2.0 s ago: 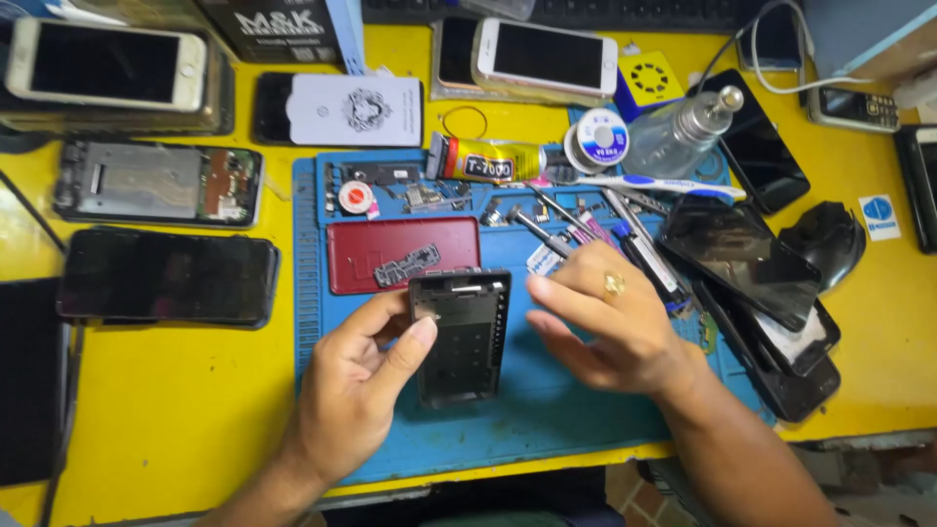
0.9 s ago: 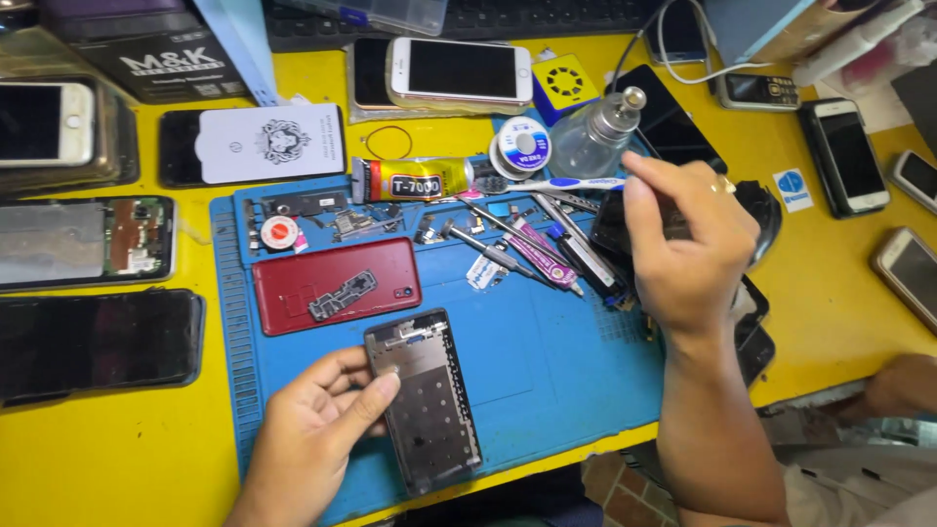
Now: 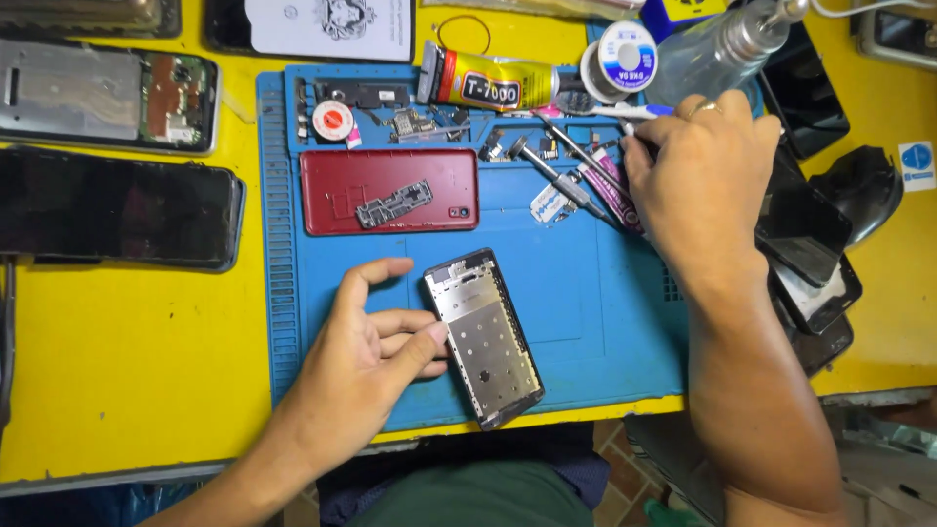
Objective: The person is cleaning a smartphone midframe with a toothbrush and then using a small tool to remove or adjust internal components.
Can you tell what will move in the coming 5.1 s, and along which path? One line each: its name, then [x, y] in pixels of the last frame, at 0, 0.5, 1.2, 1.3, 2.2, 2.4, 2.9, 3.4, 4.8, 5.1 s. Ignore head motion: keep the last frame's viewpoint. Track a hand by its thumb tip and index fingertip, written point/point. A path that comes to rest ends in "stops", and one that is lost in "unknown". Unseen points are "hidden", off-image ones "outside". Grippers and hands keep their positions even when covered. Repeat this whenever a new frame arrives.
blue and white toothbrush: [656, 113] [635, 82] [653, 108] stops
silver precision craft knife: [630, 132] [629, 122] [510, 342] [502, 371] [523, 376] [522, 381] [530, 370] stops
left hand: [441, 331]/[414, 271] [418, 361]/[424, 340] [435, 371]/[429, 328] [435, 379]/[429, 370] outside/[425, 524] [446, 458]/[441, 398] [469, 418]/[460, 303] [469, 411]/[460, 305] stops
right hand: [630, 136]/[641, 138] [633, 123]/[632, 95] [475, 359]/[451, 335] [457, 380]/[439, 357] [524, 401]/[496, 388] [514, 407]/[492, 390] [499, 408]/[488, 387] [494, 402]/[487, 385] stops

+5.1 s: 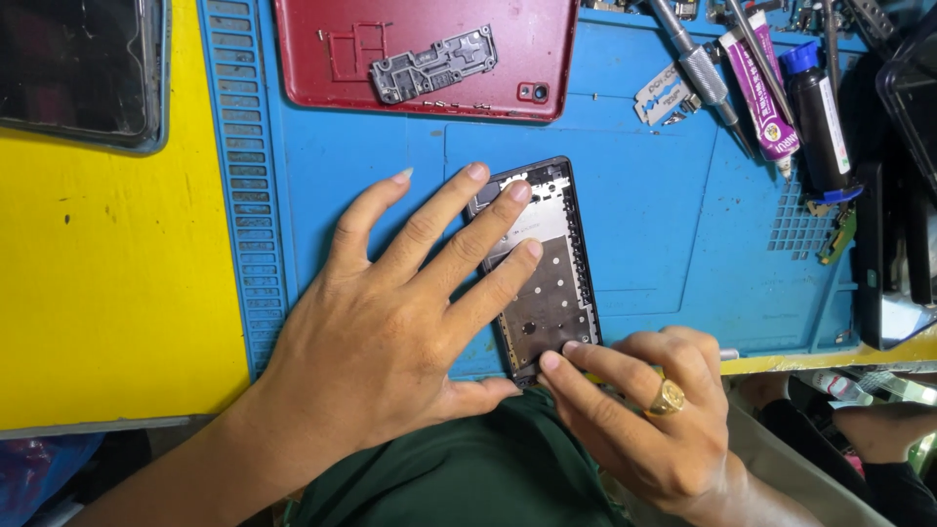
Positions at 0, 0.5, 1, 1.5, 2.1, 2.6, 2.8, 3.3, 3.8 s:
silver precision craft knife: [632, 359] [628, 341] [630, 349] [626, 327] [620, 307] [623, 324] [617, 299] [617, 298] [613, 281]
left hand: [522, 379]/[529, 250] [523, 378]/[528, 251] [518, 385]/[527, 249] [518, 383]/[527, 250] [516, 384]/[525, 251] [490, 357]/[520, 252] [492, 361]/[548, 220] [509, 354]/[562, 168] [504, 350]/[562, 165]
right hand: [556, 381]/[550, 358] [549, 357]/[546, 339] [549, 373]/[547, 349] [546, 350]/[542, 326] [537, 332]/[538, 306] [549, 348]/[542, 324] [537, 324]/[534, 298] [536, 329]/[536, 298] [541, 310]/[530, 281]

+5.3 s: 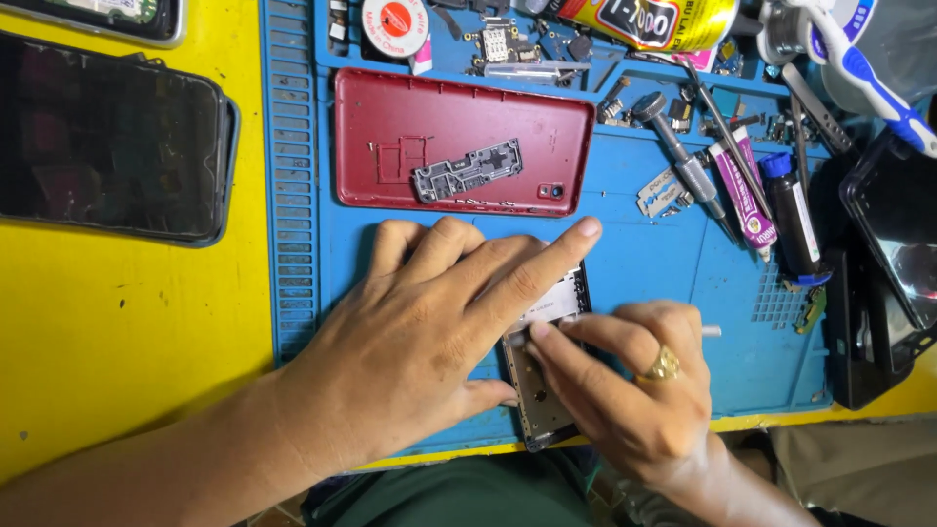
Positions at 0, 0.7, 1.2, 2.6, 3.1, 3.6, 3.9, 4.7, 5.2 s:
black smartphone midframe: [545, 343] [547, 342] [547, 344] [540, 350] [540, 351] [550, 350] [550, 350] [550, 350] [568, 361]
silver precision craft knife: [615, 331] [620, 301] [624, 298] [623, 278] [622, 299] [664, 347] [693, 418] [742, 326] [850, 371]
left hand: [524, 390]/[586, 234] [515, 398]/[587, 228] [516, 401]/[586, 220] [505, 397]/[578, 201] [514, 397]/[575, 202] [534, 336]/[523, 269] [560, 405]/[556, 375] [417, 518]/[426, 477] [613, 389]/[608, 375]
right hand: [541, 349]/[541, 325] [545, 321]/[539, 297] [552, 320]/[542, 292] [536, 283]/[533, 265] [537, 295]/[540, 275] [593, 336]/[599, 320] [616, 413]/[618, 399] [697, 316]/[708, 302] [803, 353]/[812, 342]

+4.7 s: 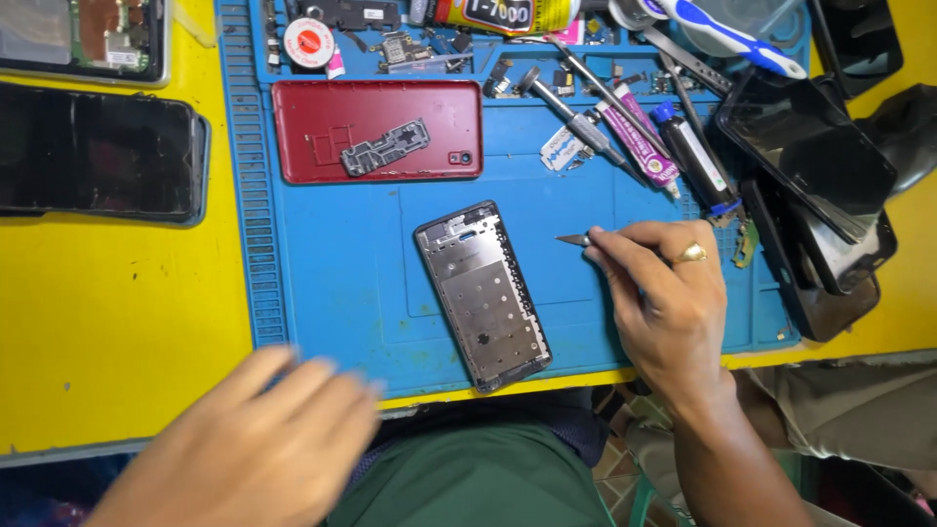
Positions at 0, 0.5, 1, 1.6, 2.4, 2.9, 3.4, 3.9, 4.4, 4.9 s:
black smartphone midframe: [482, 297] [492, 301] [545, 289] [514, 294] [509, 291] [509, 291] [513, 291] stops
silver precision craft knife: [630, 244] [745, 275] [676, 277] [526, 316] [520, 311] [519, 309] [519, 314] [512, 291] [510, 287] [515, 284]
left hand: [357, 434]/[368, 405] [518, 310]/[518, 302] [524, 330]/[535, 236] [438, 369]/[432, 278] [438, 358]/[433, 274] [443, 360]/[433, 272] [446, 372]/[435, 272] [448, 374]/[435, 273] [449, 373]/[435, 271] [455, 373]/[442, 278]
right hand: [593, 244]/[595, 227] [703, 267]/[707, 255] [631, 274]/[643, 266] [486, 339]/[474, 323] [470, 334]/[462, 318] [468, 331]/[461, 316] [468, 335]/[460, 316] [465, 317]/[454, 301] [458, 308]/[449, 291] [451, 304]/[444, 286]

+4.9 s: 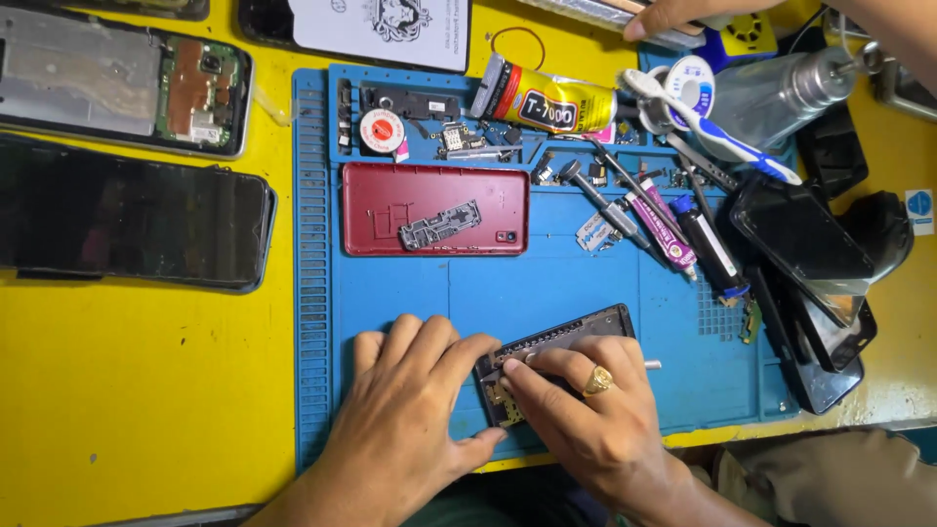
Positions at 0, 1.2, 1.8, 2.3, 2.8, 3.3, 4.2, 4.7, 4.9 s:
silver precision craft knife: [577, 365] [577, 377] [570, 369] [561, 344] [566, 355] [563, 354] [562, 366] stops
right hand: [512, 380]/[510, 363] [521, 397]/[514, 379] [516, 389]/[511, 370] [511, 360]/[503, 348] [512, 376]/[507, 359] [512, 365]/[503, 352] [520, 370]/[509, 350] [508, 376]/[504, 359] [509, 373]/[506, 357]

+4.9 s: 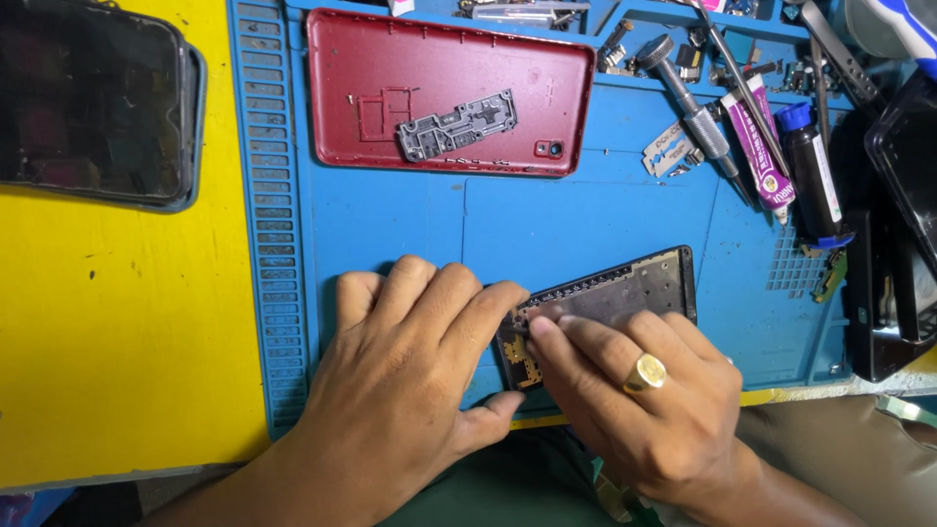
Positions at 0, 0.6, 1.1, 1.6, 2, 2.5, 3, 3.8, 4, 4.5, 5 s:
silver precision craft knife: [612, 346] [624, 372] [633, 375] [633, 378] [631, 354] [629, 344] [628, 350] [629, 375] [630, 335] [627, 340] [623, 362]
left hand: [508, 409]/[516, 296] [512, 408]/[519, 297] [515, 405]/[523, 299] [522, 353]/[525, 305] [524, 352]/[522, 307] [524, 350]/[520, 305] [524, 350]/[524, 305] [511, 402]/[526, 303] [509, 404]/[525, 305] stops
right hand: [541, 337]/[540, 320] [551, 378]/[551, 356] [557, 389]/[558, 371] [561, 397]/[557, 382] [555, 382]/[551, 374] [550, 378]/[547, 366] [553, 387]/[548, 372] [547, 388]/[552, 370] [542, 345]/[546, 325] [542, 338]/[542, 321] [538, 353]/[543, 336]

